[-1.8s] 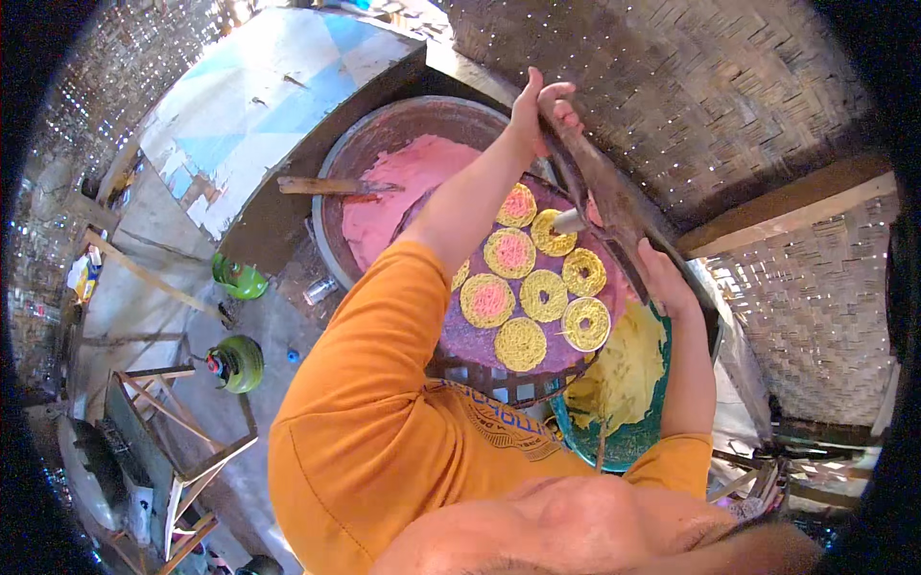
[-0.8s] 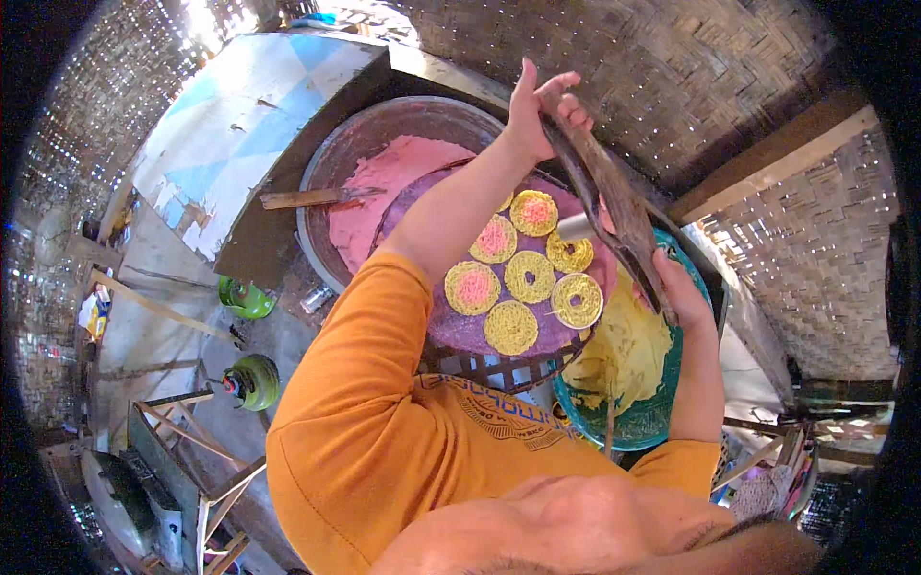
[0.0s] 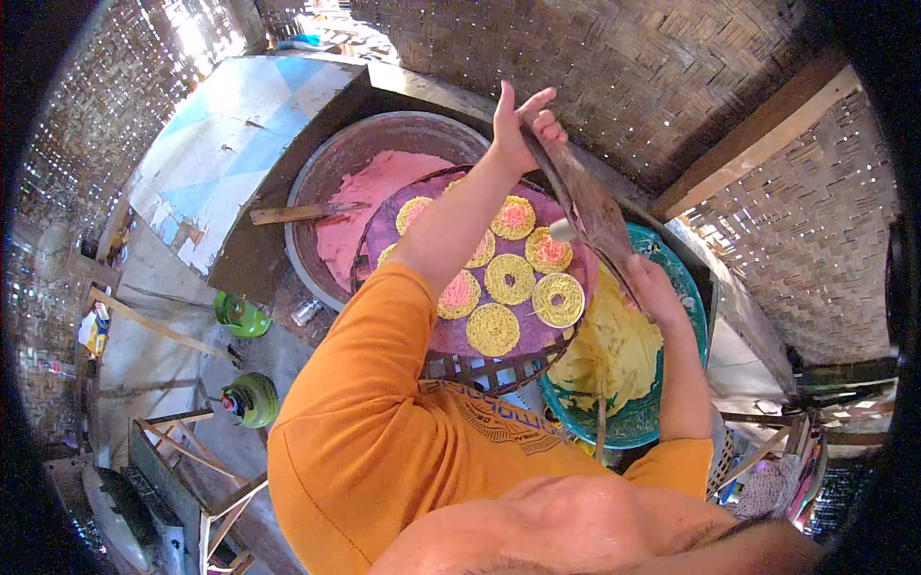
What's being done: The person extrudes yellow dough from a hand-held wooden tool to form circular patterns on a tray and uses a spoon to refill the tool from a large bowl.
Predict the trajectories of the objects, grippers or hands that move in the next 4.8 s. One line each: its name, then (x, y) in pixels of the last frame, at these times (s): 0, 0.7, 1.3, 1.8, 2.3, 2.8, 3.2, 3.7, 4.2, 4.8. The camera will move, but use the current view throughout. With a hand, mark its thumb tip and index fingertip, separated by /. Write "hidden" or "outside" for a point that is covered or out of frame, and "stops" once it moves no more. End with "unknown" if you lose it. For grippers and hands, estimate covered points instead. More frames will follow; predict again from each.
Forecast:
wooden dough press with metal nozzle (pink dough): (587, 211) (544, 250) (591, 253) (590, 280) (589, 254) (667, 355) (674, 413) (552, 432) (492, 403) (403, 363)
white ring mold: (558, 300) (558, 300) (558, 300) (558, 300) (558, 300) (558, 300) (562, 299) (471, 247) (393, 365) hidden
left hand: (498, 83)/(549, 92) (441, 118)/(492, 131) (494, 81)/(570, 96) (510, 131)/(561, 158) (516, 105)/(576, 127) (531, 321)/(592, 272) (542, 322)/(596, 275) (447, 284)/(489, 173) (388, 387)/(400, 353) (336, 249)/(351, 247)
right hand: (633, 252)/(622, 277) (593, 293)/(588, 321) (638, 304)/(619, 328) (631, 326)/(620, 341) (627, 315)/(615, 322) (652, 440)/(625, 407) (631, 498)/(626, 452) (538, 505)/(560, 484) (515, 455)/(536, 442) (557, 364)/(563, 362)

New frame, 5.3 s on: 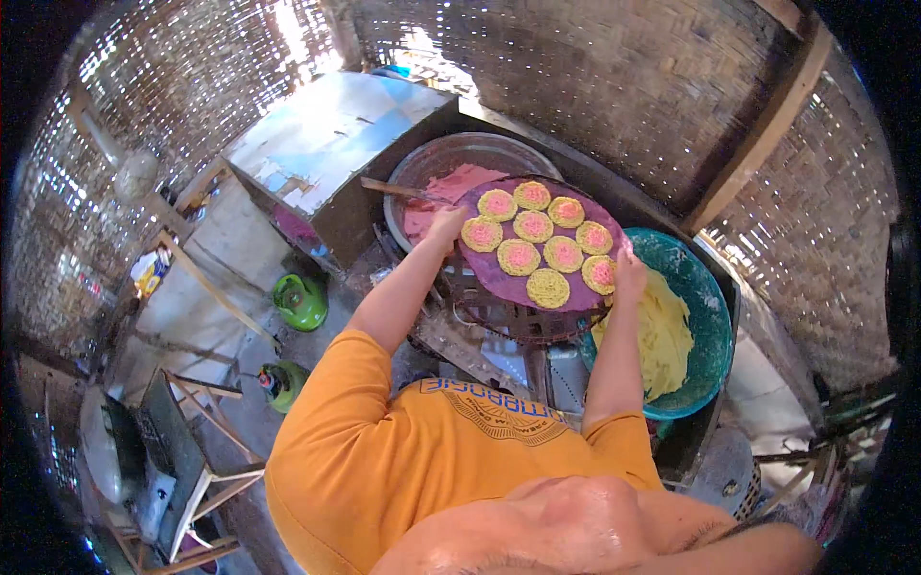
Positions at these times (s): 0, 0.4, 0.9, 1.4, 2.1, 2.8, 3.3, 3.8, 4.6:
pink mesh mat with dough rounds: (541, 243) (547, 241) (530, 206) (355, 113) (312, 105) stops
plain pink mesh mat: hidden (299, 219) (299, 219) hidden hidden (293, 210) (283, 207) (211, 175) (523, 228)
left hand: (466, 209)/(463, 214) (483, 220)/(479, 215) (442, 152)/(450, 146) (288, 113)/(293, 107) (283, 126)/(279, 126) (305, 217)/(302, 224) (278, 204)/(285, 199) (198, 192)/(211, 172) (322, 216)/(338, 220)
right hand: (621, 248)/(624, 252) (635, 255)/(636, 243) (638, 208)/(638, 189) (425, 79)/(427, 71) (352, 86)/(347, 75) (428, 120)/(435, 109) (433, 163)/(436, 149) (289, 225)/(301, 177) (604, 266)/(621, 257)

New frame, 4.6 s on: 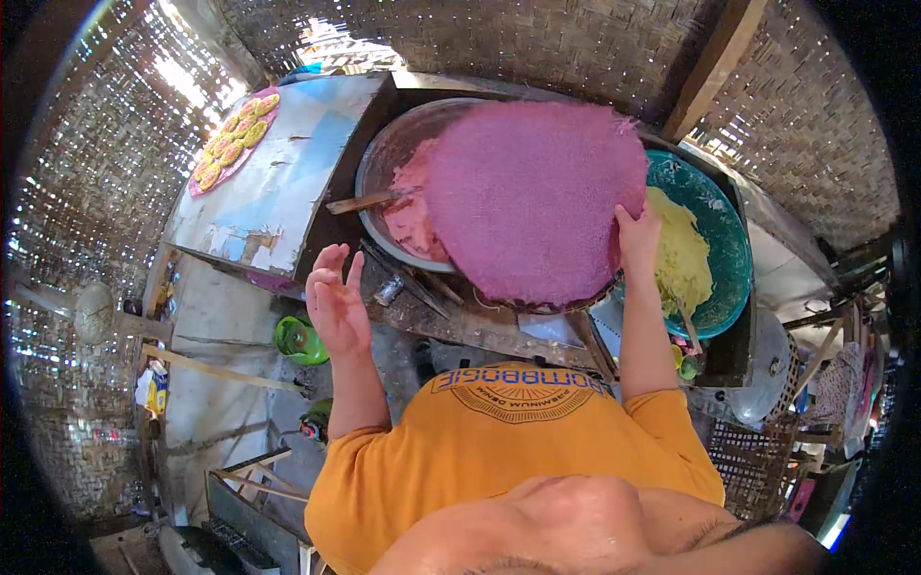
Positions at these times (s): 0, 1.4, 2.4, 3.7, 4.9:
wooden press barrel with metal nozzle (yellow dough): (409, 283) (404, 282) (345, 315) (472, 215) (522, 234)
wooden press plunger with white piston: (430, 279) (426, 277) (322, 310) (504, 204) (535, 221)
white ring mold: hidden hidden (531, 338) hidden (518, 258)
left hand: (315, 285)/(333, 279) (402, 291)/(390, 280) (370, 320)/(361, 297) (476, 213)/(467, 192) (423, 132)/(460, 136)
right hand: (615, 206)/(628, 191) (543, 351)/(544, 349) (540, 351)/(533, 339) (528, 236)/(489, 260) (562, 236)/(570, 271)

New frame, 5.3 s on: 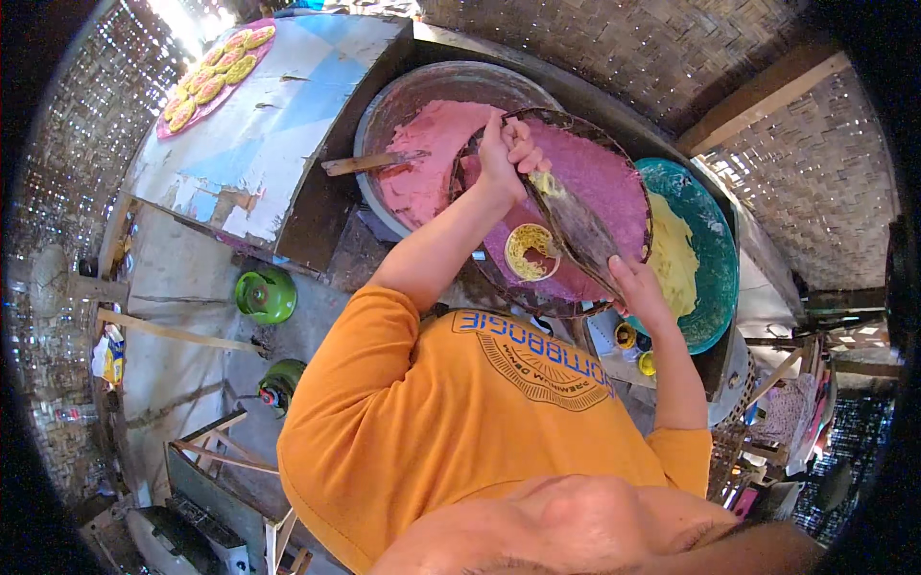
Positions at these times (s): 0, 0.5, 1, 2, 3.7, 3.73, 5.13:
wooden press barrel with metal nozzle (yellow dough): (567, 237) (574, 223) (599, 216) (610, 255) (342, 147) (336, 150) (525, 238)
wooden press plunger with white piston: (580, 226) (593, 210) (618, 210) (656, 237) (351, 60) (345, 62) hidden
wooden spoon with yellow dough: (680, 345) (680, 345) (680, 345) hidden (714, 308) (713, 306) (740, 333)
left hand: (491, 110)/(519, 134) (551, 199)/(561, 201) (548, 217)/(536, 209) (595, 248)/(602, 230) (272, 162)/(309, 86) (265, 165)/(299, 92) (541, 252)/(542, 209)
right hand: (613, 257)/(612, 287) (626, 255)/(611, 281) (637, 252)/(615, 269) (643, 247)/(675, 226) (688, 307)/(687, 300) (686, 305)/(685, 298) (706, 294)/(687, 277)

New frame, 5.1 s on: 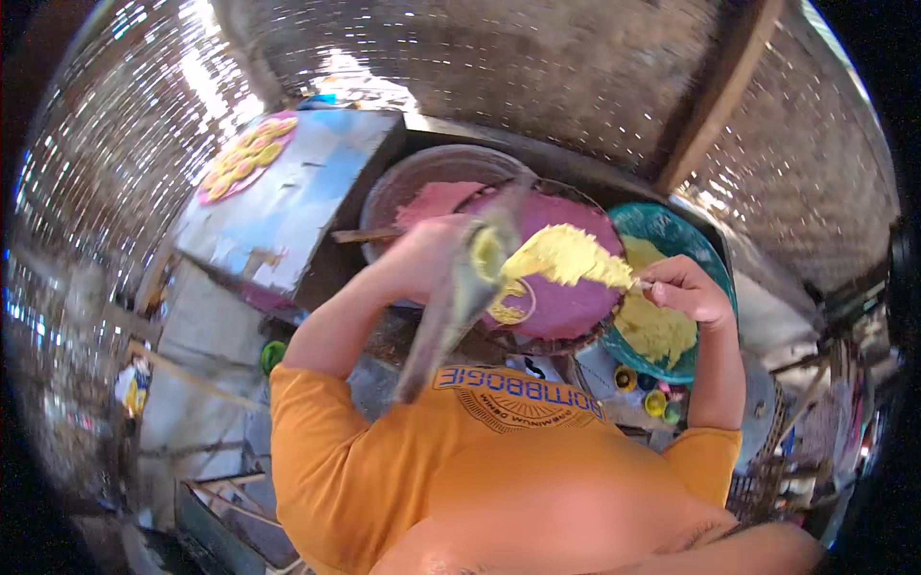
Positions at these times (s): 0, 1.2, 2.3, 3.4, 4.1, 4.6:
wooden press barrel with metal nozzle (yellow dough): (475, 270) (470, 260) (460, 259) (437, 192) (488, 196) (455, 185)
wooden press plunger with white piston: hidden (438, 326) (428, 319) (468, 260) (446, 289) (491, 249)
wooden spoon with yellow dough: (626, 279) (550, 244) (547, 233) (562, 236) (560, 202) (570, 226)
left hand: (489, 279)/(487, 246) (474, 257)/(470, 235) (459, 256)/(455, 229) (458, 183)/(461, 163) (467, 149)/(487, 147) (481, 164)/(486, 143)
right hand: (655, 294)/(639, 286) (557, 260)/(548, 237) (565, 239)/(588, 231) (576, 253)/(580, 239) (568, 224)/(579, 212) (589, 241)/(591, 230)

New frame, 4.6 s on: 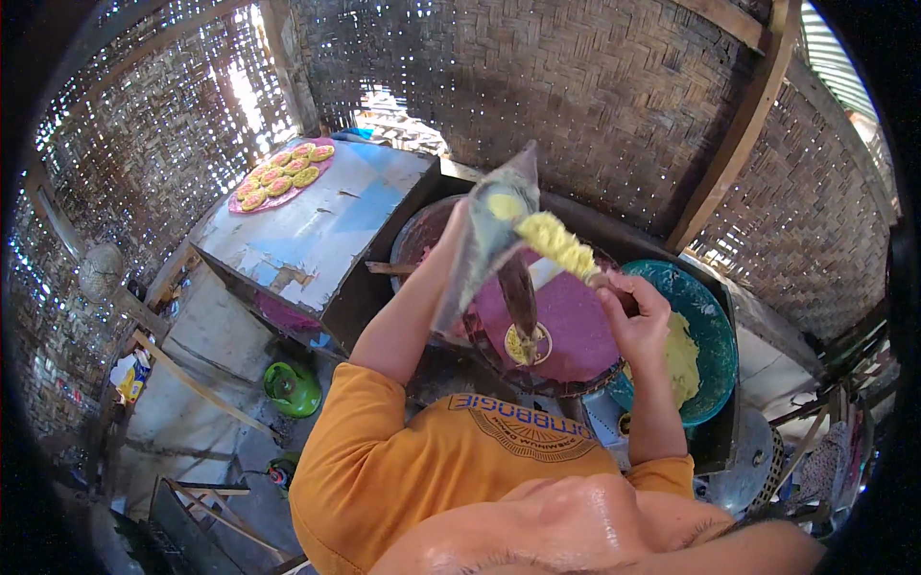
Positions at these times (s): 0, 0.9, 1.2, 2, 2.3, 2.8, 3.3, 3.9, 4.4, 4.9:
wooden press barrel with metal nozzle (yellow dough): (492, 230) (419, 218) (422, 214) (489, 277) (496, 284) (499, 288) (521, 326) (551, 318) (553, 321) (524, 320)
wooden press plunger with white piston: (520, 292) (438, 331) (490, 311) (591, 270) (547, 268) (536, 272) (591, 294) (587, 301) (581, 301) (547, 304)
wooden spoon with yellow dough: (593, 275) (592, 343) (670, 346) hidden hidden hidden hidden hidden hidden hidden
left hand: (518, 213)/(522, 194) (401, 246)/(418, 239) (425, 230)/(438, 223) (498, 293)/(500, 261) (505, 298)/(508, 267) (508, 300)/(506, 274) (469, 251)/(538, 146) (500, 211)/(540, 207) (503, 224)/(533, 223) (470, 214)/(506, 217)
right hand: (608, 289)/(611, 279) (607, 358)/(605, 344) (671, 348)/(683, 328) (564, 307)/(614, 231) (524, 339)/(559, 257) (574, 284)/(537, 297) (627, 344)/(565, 344) (617, 324)/(592, 334) (611, 330)/(597, 346) (575, 336)/(563, 347)

